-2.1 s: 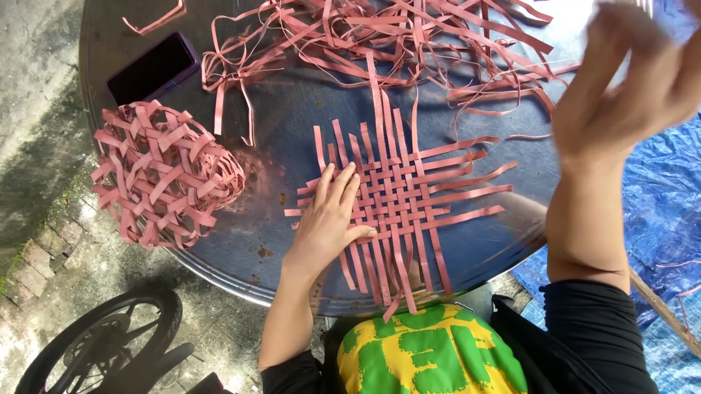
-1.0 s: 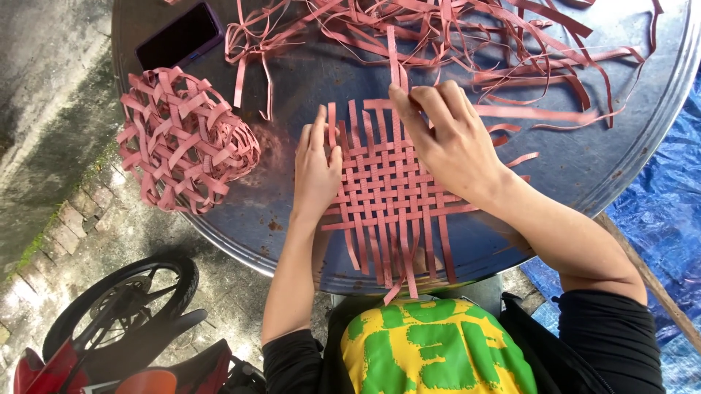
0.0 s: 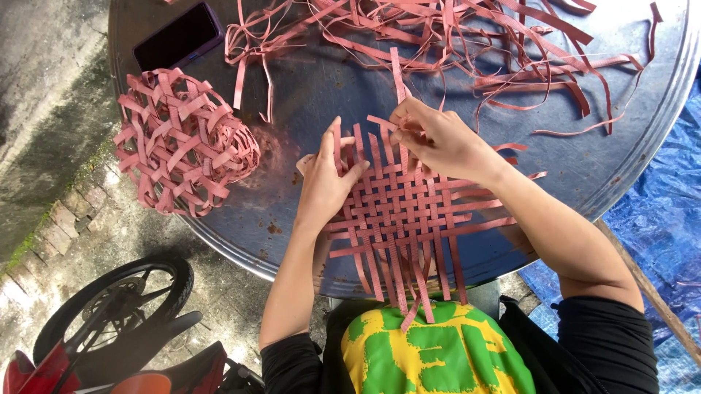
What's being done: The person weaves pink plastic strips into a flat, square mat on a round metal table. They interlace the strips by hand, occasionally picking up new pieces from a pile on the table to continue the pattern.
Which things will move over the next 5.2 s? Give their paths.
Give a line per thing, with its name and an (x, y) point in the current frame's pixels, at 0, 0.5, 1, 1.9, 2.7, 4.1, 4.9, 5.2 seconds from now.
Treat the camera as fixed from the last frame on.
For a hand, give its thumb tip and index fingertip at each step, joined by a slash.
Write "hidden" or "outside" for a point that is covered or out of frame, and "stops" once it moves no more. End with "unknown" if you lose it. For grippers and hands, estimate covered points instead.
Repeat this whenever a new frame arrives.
woven pink strip mat: (399, 204) (398, 203) (394, 203) (398, 207) (390, 204) (381, 207) stops
single pink plastic strip: (438, 142) (433, 142) (423, 142) (426, 151) (421, 141) (408, 139) (408, 141) (405, 144)
left hand: (364, 163)/(336, 120) (360, 161)/(326, 119) (364, 164)/(359, 132) (362, 161)/(370, 165) (359, 154)/(359, 151) (339, 156)/(347, 146) (321, 167)/(330, 140) (321, 167)/(333, 159)
right hand: (401, 136)/(396, 132) (397, 135)/(387, 130) (402, 140)/(385, 128) (386, 148)/(380, 154) (406, 138)/(396, 141) (392, 144)/(390, 146) (399, 142)/(388, 143) (395, 144)/(389, 149)

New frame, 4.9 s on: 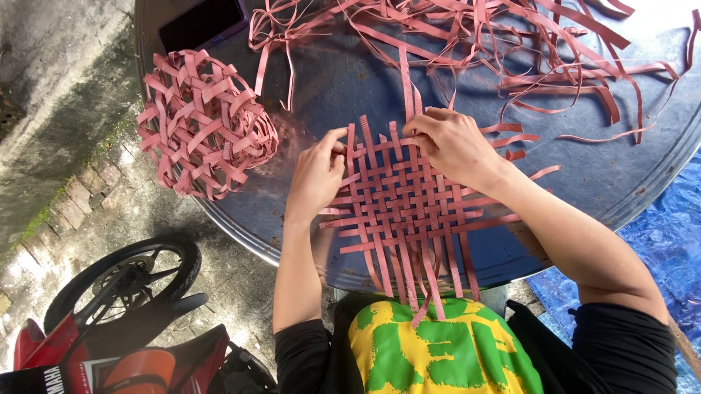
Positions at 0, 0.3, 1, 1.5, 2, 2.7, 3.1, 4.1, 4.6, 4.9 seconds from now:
single pink plastic strip: (427, 137) (424, 140) (421, 144) (419, 150) (418, 151) (428, 145) (424, 149) (426, 151) stops
left hand: (338, 157)/(348, 131) (337, 158)/(349, 151) (331, 158)/(353, 159) (362, 195)/(348, 166) (358, 206)/(346, 168) (414, 164)/(429, 136) (406, 154)/(424, 147) (399, 151)/(408, 149) (408, 154)/(416, 151) (407, 154)/(415, 151)
right hand: (417, 138)/(407, 138) (413, 139)/(407, 145) (411, 146)/(406, 147) (415, 167)/(406, 153) (418, 169)/(408, 157) (463, 125)/(464, 119) (467, 96)/(460, 85) (425, 115)/(429, 91) (427, 109)/(418, 107) (420, 116)/(419, 109)

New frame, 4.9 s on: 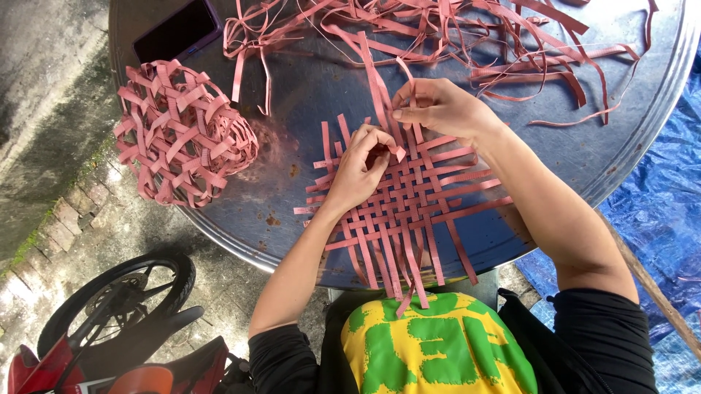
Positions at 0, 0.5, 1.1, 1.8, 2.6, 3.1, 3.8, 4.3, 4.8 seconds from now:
single pink plastic strip: (410, 151) (405, 152) (401, 148) (406, 147) (393, 150) stops
left hand: (388, 154)/(395, 152) (386, 155)/(389, 154) (390, 149)/(396, 142) (402, 166)/(384, 121) (340, 161)/(353, 149) (375, 146)/(359, 110) (384, 141)/(382, 127) (392, 137)/(378, 120) (399, 138)/(378, 124)
right hand: (396, 116)/(395, 110) (409, 132)/(404, 127) (433, 182)/(392, 164) (420, 135)/(422, 127) (431, 142)/(433, 142) (416, 177)/(415, 164) (427, 191)/(418, 171) (430, 185)/(413, 173) (432, 187)/(413, 173)

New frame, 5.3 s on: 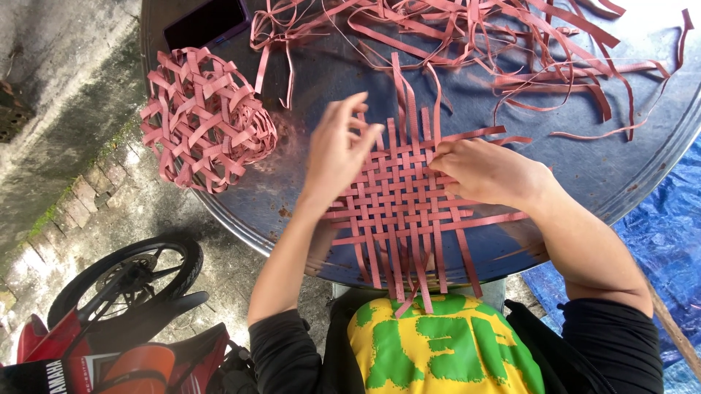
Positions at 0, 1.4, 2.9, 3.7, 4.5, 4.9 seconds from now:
left hand: (381, 127)/(366, 97) (355, 150)/(345, 148) (393, 141)/(390, 128) (379, 123)/(374, 112) (363, 135)/(352, 110) (364, 138)/(352, 110)
right hand: (446, 192)/(439, 173) (374, 232)/(357, 201) (445, 200)/(433, 185) (436, 192)/(413, 176) (385, 186)/(360, 187) (384, 180)/(348, 193)

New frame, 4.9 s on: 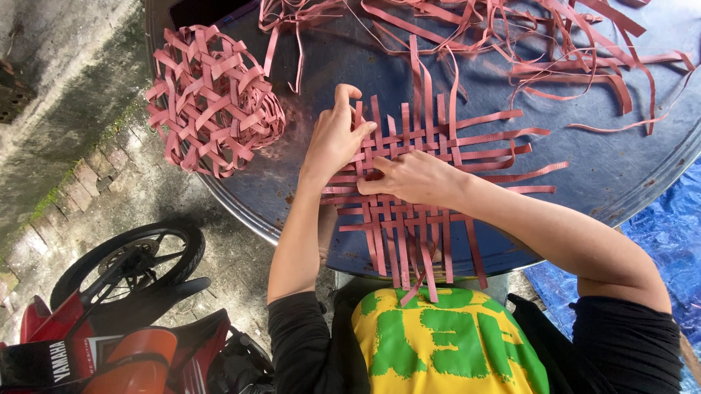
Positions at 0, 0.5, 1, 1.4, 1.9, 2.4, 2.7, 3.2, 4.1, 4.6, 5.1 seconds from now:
left hand: (370, 128)/(359, 99) (368, 126)/(358, 102) (367, 127)/(358, 112) (362, 124)/(363, 123) (365, 124)/(364, 122) (359, 142)/(355, 131) (359, 142)/(354, 137) (362, 142)/(355, 136) (414, 140)/(404, 132) (410, 139)/(402, 132) (401, 192)/(397, 149)
right hand: (389, 172)/(353, 184) (382, 174)/(352, 186) (398, 187)/(356, 206) (387, 232)/(366, 246) (382, 252)/(360, 234) (379, 191)/(363, 189) (390, 189)/(363, 195) (380, 196)/(358, 198) (452, 181)/(455, 179) (450, 173)/(448, 153) (456, 178)/(457, 135)

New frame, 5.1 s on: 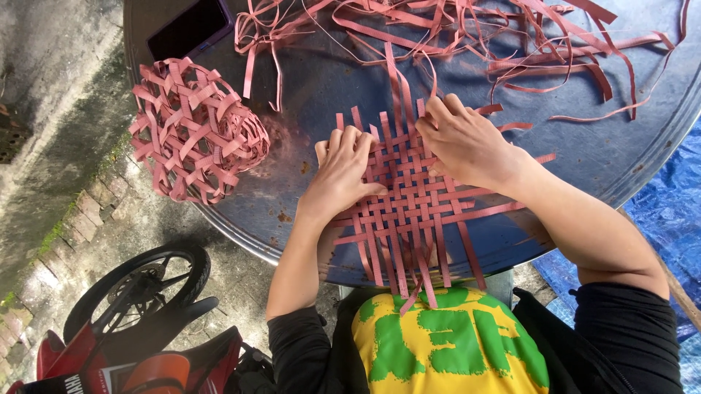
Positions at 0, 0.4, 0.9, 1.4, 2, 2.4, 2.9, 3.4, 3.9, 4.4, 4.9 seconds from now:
woven pink strip mat: (401, 186) (398, 186) (396, 186) (395, 182) (388, 183) (383, 180) (386, 151) (402, 167) (397, 189) (412, 185) (408, 186)
left hand: (383, 193)/(373, 151) (382, 196)/(370, 151) (397, 163)/(375, 120) (386, 126)/(378, 103) (384, 128)/(371, 98) (365, 122)/(357, 113) (327, 105)/(318, 104) (326, 152)/(325, 147) (324, 195)/(309, 197) (427, 229)/(416, 159) (446, 232)/(413, 166)
right hand: (435, 173)/(431, 131) (431, 175)/(425, 139) (429, 171)/(427, 136) (416, 128)/(423, 118) (404, 120)/(408, 120) (390, 115)/(386, 99) (481, 141)/(481, 122) unknown

